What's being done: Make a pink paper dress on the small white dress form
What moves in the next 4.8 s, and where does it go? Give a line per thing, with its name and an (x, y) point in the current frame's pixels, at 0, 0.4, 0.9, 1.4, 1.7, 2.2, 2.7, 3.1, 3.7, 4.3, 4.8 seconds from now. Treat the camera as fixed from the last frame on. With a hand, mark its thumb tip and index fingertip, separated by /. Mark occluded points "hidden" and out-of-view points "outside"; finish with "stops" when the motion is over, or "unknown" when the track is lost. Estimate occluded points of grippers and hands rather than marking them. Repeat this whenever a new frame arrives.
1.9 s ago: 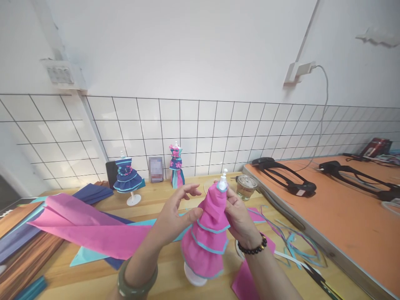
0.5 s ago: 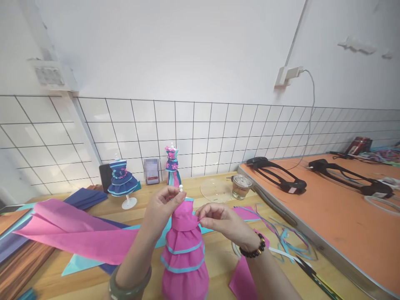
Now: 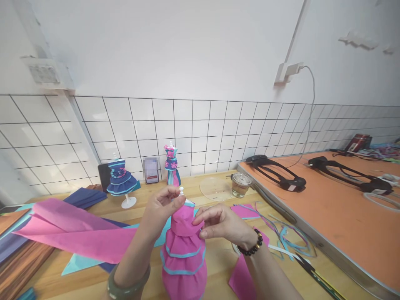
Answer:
right hand: (201, 239)/(193, 226) (199, 229)/(195, 227) (198, 233)/(195, 225) (197, 223)/(198, 224) (200, 241)/(194, 226) (195, 242)/(191, 234) (195, 239)/(190, 230) (197, 230)/(195, 232) (195, 222)/(196, 231) (195, 221)/(199, 225) (193, 222)/(197, 221)

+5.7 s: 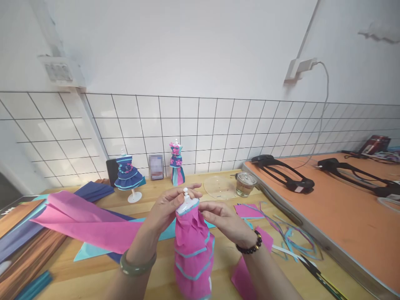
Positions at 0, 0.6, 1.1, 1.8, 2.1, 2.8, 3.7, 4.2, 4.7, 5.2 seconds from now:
pink tiered paper dress on white dress form: (193, 246) (199, 242) (206, 214) (206, 214) (206, 213) (207, 214) (206, 216) (206, 217) (213, 224) (226, 239)
left hand: (187, 196)/(195, 199) (189, 191)/(200, 194) (204, 206)/(203, 187) (204, 204)/(202, 178) (204, 201)/(200, 177) (208, 201)/(207, 183) (207, 201)/(209, 188) (206, 202)/(207, 188) (204, 198)/(199, 181) (207, 201)/(206, 192)
right hand: (201, 214)/(192, 210) (200, 218)/(195, 213) (211, 200)/(207, 189) (211, 209)/(213, 191) (212, 210)/(213, 191) (218, 197)/(218, 189) (214, 201)/(213, 185) (215, 197)/(217, 179) (227, 178)/(227, 190) (234, 182)/(226, 185)

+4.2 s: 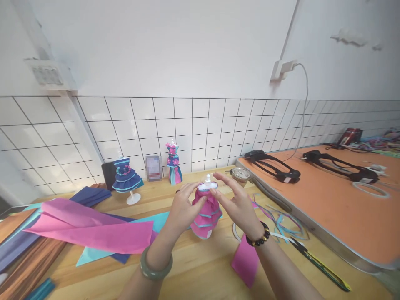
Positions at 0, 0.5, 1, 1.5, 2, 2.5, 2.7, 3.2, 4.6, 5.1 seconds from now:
pink tiered paper dress on white dress form: (206, 209) (213, 213) (225, 225) (210, 215) stops
left hand: (205, 196)/(205, 183) (203, 191)/(197, 177) (206, 194)/(205, 187) (212, 207)/(208, 185) (214, 200)/(211, 188) (213, 201)/(208, 187) (213, 201)/(210, 191) (212, 202)/(209, 188) (212, 205)/(208, 186) (203, 199)/(200, 202)
right hand: (213, 190)/(214, 173) (223, 171)/(223, 183) (229, 175)/(222, 178) (219, 182)/(212, 182) (220, 182)/(216, 173) (222, 206)/(215, 200) (219, 209)/(211, 201) (219, 207)/(213, 202) (220, 188)/(216, 185) (222, 187)/(218, 184)

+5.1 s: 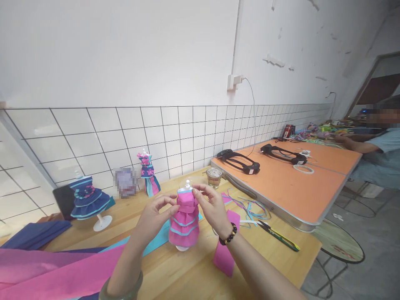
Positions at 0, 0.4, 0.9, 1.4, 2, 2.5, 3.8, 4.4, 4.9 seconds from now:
left hand: (178, 206)/(176, 210) (183, 208)/(181, 212) (184, 207)/(183, 212) (182, 216)/(181, 205) (182, 213)/(179, 206) (182, 214)/(178, 208) (177, 211)/(176, 198) (163, 193)/(164, 190) (182, 203)/(178, 185)
right hand: (194, 190)/(191, 188) (194, 190)/(191, 188) (194, 191)/(192, 184) (194, 192)/(193, 183) (194, 218)/(201, 199) (200, 215)/(204, 200) (184, 190)/(179, 186) (181, 188)/(175, 184) (187, 187)/(180, 177)

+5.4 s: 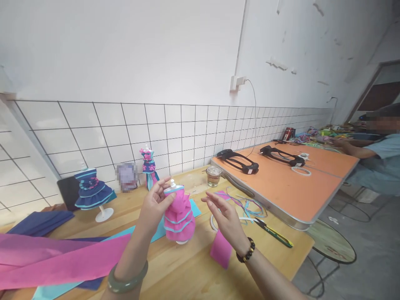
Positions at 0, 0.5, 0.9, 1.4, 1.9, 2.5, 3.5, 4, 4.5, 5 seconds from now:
pink tiered paper dress on white dress form: (179, 214) (183, 215) (183, 215) (183, 215) (182, 216) (182, 216) (182, 216) (182, 214) (183, 214) (168, 218)
left hand: (177, 191)/(171, 179) (182, 195)/(176, 179) (179, 191)/(174, 179) (177, 190)/(172, 179) (179, 192)/(174, 180) (180, 192)/(175, 179) (178, 192)/(173, 179) (178, 191)/(173, 181) (178, 190)/(173, 181) (153, 183)/(148, 180)
right hand: (209, 202)/(206, 193) (189, 191)/(192, 177) (191, 191)/(193, 179) (192, 191)/(194, 178) (189, 191)/(192, 178) (189, 193)/(192, 178) (190, 191)/(192, 178) (202, 198)/(205, 188) (198, 212)/(201, 193) (222, 234)/(220, 221)

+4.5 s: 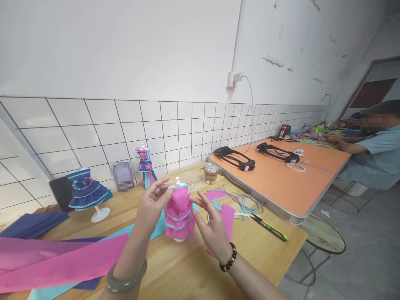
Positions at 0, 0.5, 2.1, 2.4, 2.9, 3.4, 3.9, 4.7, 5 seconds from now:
pink tiered paper dress on white dress form: (179, 212) (165, 216) (181, 205) (185, 205) (188, 206) stops
short pink paper rectangle: (224, 231) (224, 231) (224, 231) (224, 231) (224, 231) (224, 231) (224, 231) (224, 235) (222, 241)
left hand: (174, 189)/(169, 179) (148, 181)/(143, 179) (168, 183)/(158, 177) (177, 187)/(167, 183) (182, 189)/(172, 179) (182, 191)/(171, 180) (178, 219)/(174, 221) (221, 238)/(216, 240) (224, 246)/(213, 251)
right hand: (195, 209)/(198, 191) (219, 231)/(217, 218) (242, 261)/(235, 259) (244, 263)/(236, 264) (244, 265)/(236, 263) (244, 264)/(235, 255) (241, 262)/(233, 253) (245, 261)/(235, 255) (244, 259)/(234, 252)

